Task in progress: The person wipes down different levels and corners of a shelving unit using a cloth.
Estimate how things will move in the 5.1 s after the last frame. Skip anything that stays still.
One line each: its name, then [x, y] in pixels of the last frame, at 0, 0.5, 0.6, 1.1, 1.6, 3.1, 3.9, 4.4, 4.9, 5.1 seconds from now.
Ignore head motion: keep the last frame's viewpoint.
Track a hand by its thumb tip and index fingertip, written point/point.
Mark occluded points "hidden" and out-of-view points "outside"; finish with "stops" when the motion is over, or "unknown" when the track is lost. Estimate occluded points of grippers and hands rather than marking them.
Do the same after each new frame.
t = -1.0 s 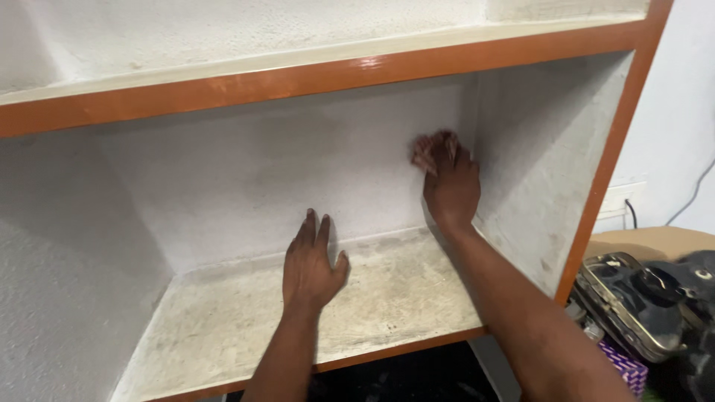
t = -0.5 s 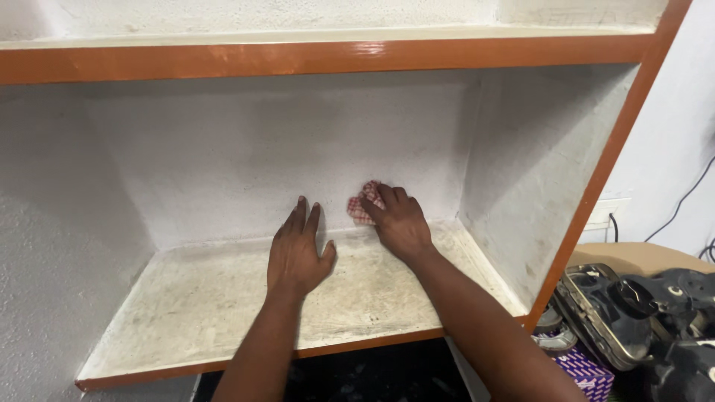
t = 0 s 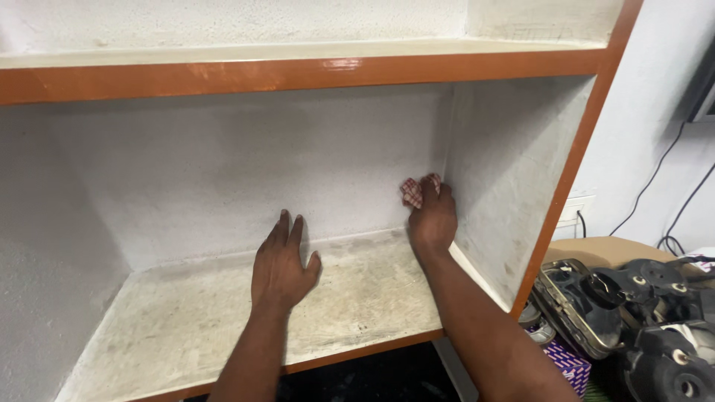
red and white checked cloth: [420, 191] [368, 216] [361, 220] [396, 197] [410, 192] [349, 192] [379, 209] [379, 233] [382, 228] [382, 228]
left hand: [314, 254]/[295, 217] [309, 255]/[291, 218] [310, 255]/[291, 219] [308, 255]/[289, 221] [308, 255]/[289, 220] [310, 257]/[290, 219] [308, 257]/[289, 222] [294, 269]/[286, 263] [295, 321]/[275, 295] [307, 350]/[281, 316]
right hand: [422, 193]/[419, 180] [382, 224]/[386, 201] [375, 229]/[367, 210] [403, 199]/[397, 182] [407, 216]/[426, 182] [349, 213]/[327, 197] [389, 215]/[399, 195] [379, 262]/[376, 215] [358, 328]/[385, 271] [382, 352]/[403, 298]

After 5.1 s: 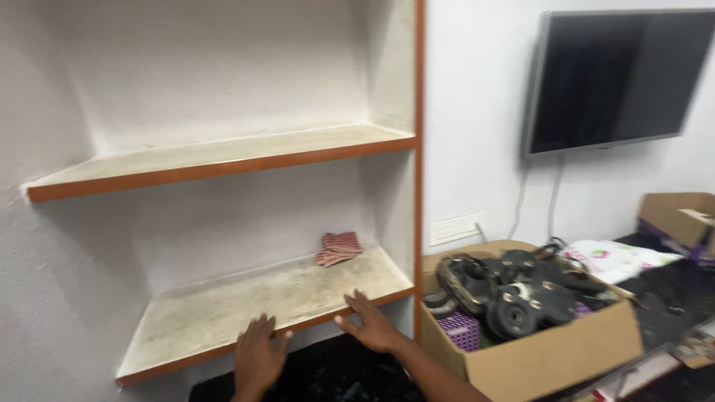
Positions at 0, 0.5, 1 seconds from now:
left hand: [290, 336]/[271, 317] [275, 325]/[280, 365] [240, 333]/[237, 388]
right hand: [338, 325]/[351, 293] [405, 297]/[398, 336] [400, 282]/[407, 324]

